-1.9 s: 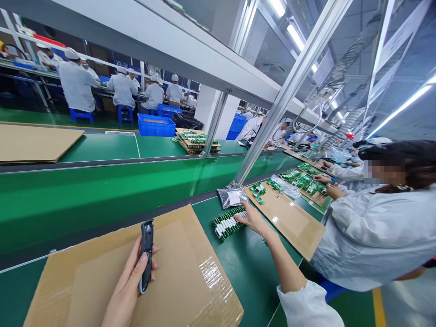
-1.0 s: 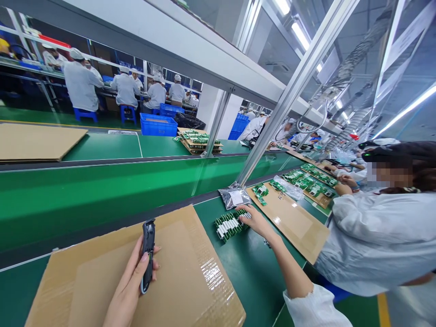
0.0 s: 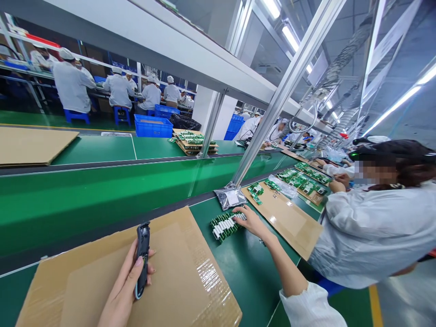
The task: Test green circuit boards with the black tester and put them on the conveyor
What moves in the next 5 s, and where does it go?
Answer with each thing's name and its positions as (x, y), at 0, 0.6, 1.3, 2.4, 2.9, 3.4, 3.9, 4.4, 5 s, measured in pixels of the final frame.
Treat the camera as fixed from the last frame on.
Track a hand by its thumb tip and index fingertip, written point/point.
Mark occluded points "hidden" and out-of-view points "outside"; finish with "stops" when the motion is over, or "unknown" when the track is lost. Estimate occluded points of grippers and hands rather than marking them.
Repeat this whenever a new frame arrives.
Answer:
stack of green circuit boards: (233, 218) (236, 216) (240, 217) (190, 187) (172, 186) (202, 183) stops
green circuit board: hidden hidden hidden (247, 215) (247, 215) (246, 213) (233, 221) hidden hidden
right hand: (235, 217)/(234, 213) (235, 218)/(242, 203) (237, 219)/(242, 206) (193, 190)/(196, 178) (175, 188)/(187, 175) (249, 215)/(248, 211) (236, 218)/(231, 218) (216, 230)/(227, 209) (233, 215)/(236, 213)

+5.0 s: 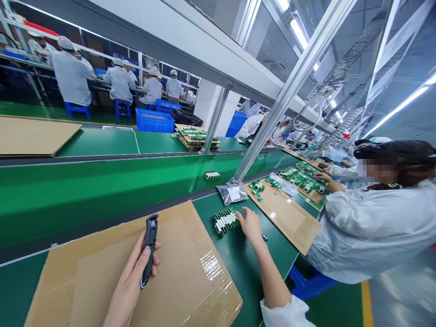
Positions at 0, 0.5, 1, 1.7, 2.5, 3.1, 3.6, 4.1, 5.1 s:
black handheld tester: (150, 249) (149, 249) (149, 249) (138, 247) (120, 248) (121, 249) (121, 249) (120, 247) hidden
stack of green circuit boards: (225, 221) (225, 221) (221, 220) (153, 185) (140, 188) (222, 171) stops
left hand: (149, 247)/(150, 232) (148, 246)/(151, 232) (147, 248)/(148, 232) (134, 247)/(138, 232) (123, 247)/(122, 232) (126, 245)/(125, 235) stops
right hand: (235, 210)/(238, 208) (229, 210)/(234, 205) (215, 227)/(224, 206) (143, 192)/(156, 180) (142, 187)/(150, 175) (259, 228)/(266, 232) (268, 230)/(272, 235) (281, 195)/(279, 196) (267, 232)/(270, 238)

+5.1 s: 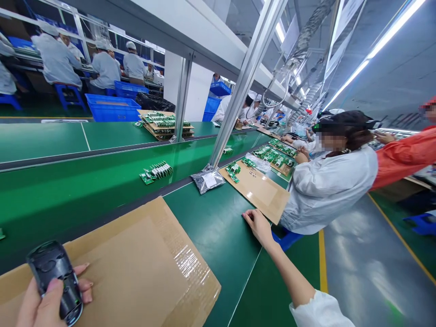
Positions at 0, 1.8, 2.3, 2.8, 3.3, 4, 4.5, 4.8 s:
black handheld tester: hidden hidden hidden hidden (63, 277) (73, 275) (68, 289) (77, 293)
green circuit board with display: (1, 233) (1, 233) (1, 233) (1, 233) (116, 195) (100, 269) (95, 254) (92, 260)
right hand: (243, 213)/(245, 218) (254, 172)/(256, 172) (251, 177)/(252, 177) (223, 177)/(222, 176) (118, 189)/(118, 185) (93, 252)/(102, 240) (84, 271)/(88, 251) (86, 274)/(82, 258)

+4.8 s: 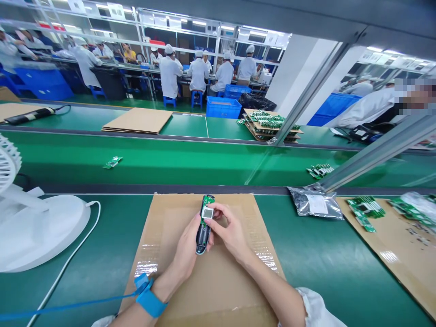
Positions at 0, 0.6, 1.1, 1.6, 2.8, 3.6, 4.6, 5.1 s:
black handheld tester: (203, 227) (204, 228) (203, 227) (203, 227) (195, 216) stops
green circuit board with display: (208, 212) (209, 210) (209, 209) (209, 209) (216, 218) stops
left hand: (200, 213)/(213, 226) (203, 214)/(213, 224) (202, 214)/(214, 216) (202, 214)/(213, 220) (191, 212)/(195, 202) (200, 215)/(201, 210) (204, 215)/(202, 210) (201, 214)/(199, 207)
right hand: (208, 219)/(208, 208) (209, 217)/(209, 206) (208, 218)/(207, 206) (207, 218)/(207, 205) (212, 218)/(215, 217) (211, 220)/(214, 216) (220, 207)/(219, 212) (229, 186)/(225, 191)

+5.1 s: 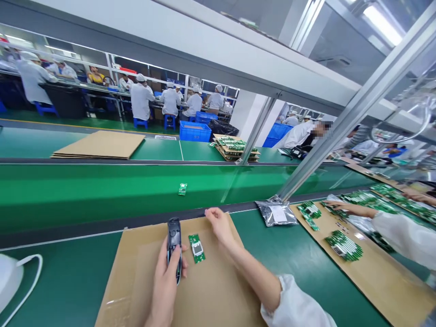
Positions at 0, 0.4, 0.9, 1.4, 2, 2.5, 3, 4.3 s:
black handheld tester: (174, 249) (173, 247) (173, 248) (183, 259) (185, 260) (185, 261) (183, 261) (191, 246)
green circuit board with display: (183, 189) (186, 188) (197, 213) (187, 242) (189, 240) (187, 242) (187, 242) (202, 236)
left hand: (181, 245)/(179, 236) (178, 243)/(175, 232) (176, 244)/(178, 235) (180, 243)/(194, 249) (183, 245)/(195, 251) (181, 245)/(194, 259) (182, 245)/(196, 246) (189, 250)/(190, 234)
right hand: (206, 209)/(203, 214) (182, 194)/(183, 190) (200, 215)/(201, 203) (191, 248)/(189, 235) (191, 247)/(190, 234) (191, 248)/(188, 235) (190, 248)/(187, 234) (193, 246)/(197, 233)

